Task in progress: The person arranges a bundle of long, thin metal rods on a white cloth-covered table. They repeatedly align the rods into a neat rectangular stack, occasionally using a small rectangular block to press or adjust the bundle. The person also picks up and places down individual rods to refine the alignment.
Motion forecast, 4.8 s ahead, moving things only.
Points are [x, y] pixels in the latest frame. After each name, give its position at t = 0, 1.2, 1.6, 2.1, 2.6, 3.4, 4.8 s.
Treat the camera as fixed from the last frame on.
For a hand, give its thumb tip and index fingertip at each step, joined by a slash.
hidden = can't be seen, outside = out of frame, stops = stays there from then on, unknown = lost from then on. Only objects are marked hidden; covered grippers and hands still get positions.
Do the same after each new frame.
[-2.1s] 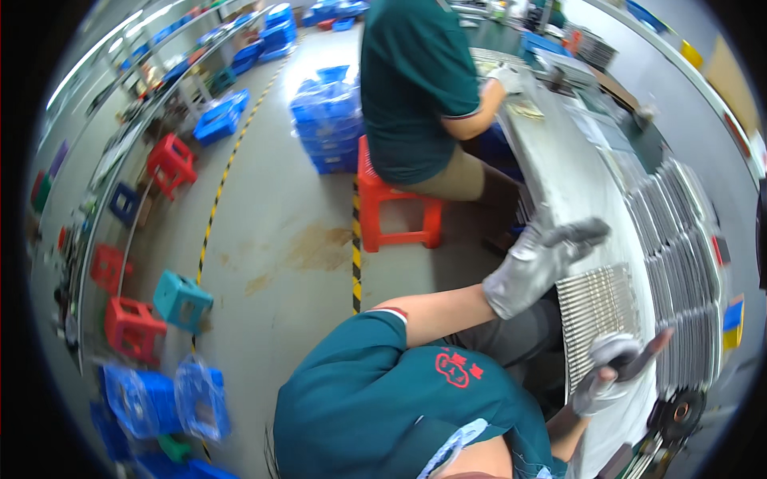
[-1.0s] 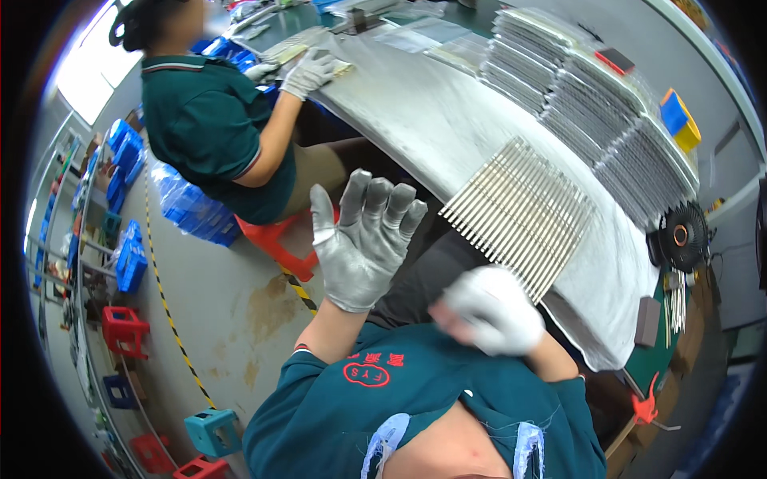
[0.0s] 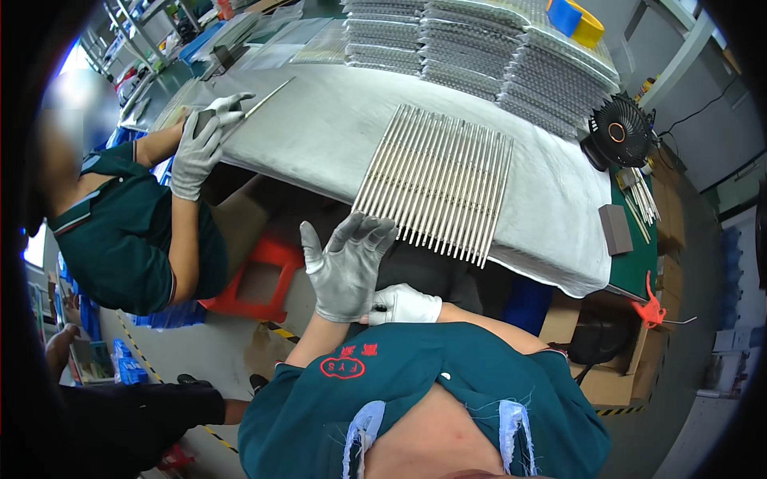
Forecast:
left hand: [305, 229]/[359, 215] [413, 183]/[392, 110] [491, 5]/outside outside outside [456, 187]/[450, 119] [463, 272]/[474, 210]
right hand: [364, 320]/[366, 318] [529, 224]/[501, 215] [473, 150]/[471, 143] [461, 153]/[457, 147] [457, 151]/[454, 147] [482, 137]/[490, 115] [488, 145]/[493, 126]

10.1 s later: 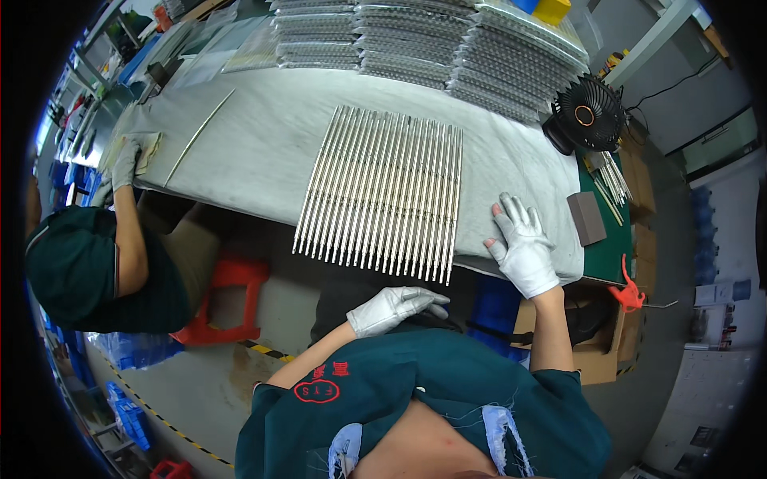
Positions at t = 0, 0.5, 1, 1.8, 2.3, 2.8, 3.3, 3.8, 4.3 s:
left hand: [431, 296]/[445, 301] [452, 273]/[453, 276] [449, 275]/[446, 277] [442, 275]/[441, 282] [441, 278]/[438, 278] [446, 296]/[456, 298] [440, 290]/[452, 292] [427, 278]/[436, 290] [435, 274]/[431, 275]
right hand: [486, 243]/[494, 207] [462, 242]/[453, 215] stops

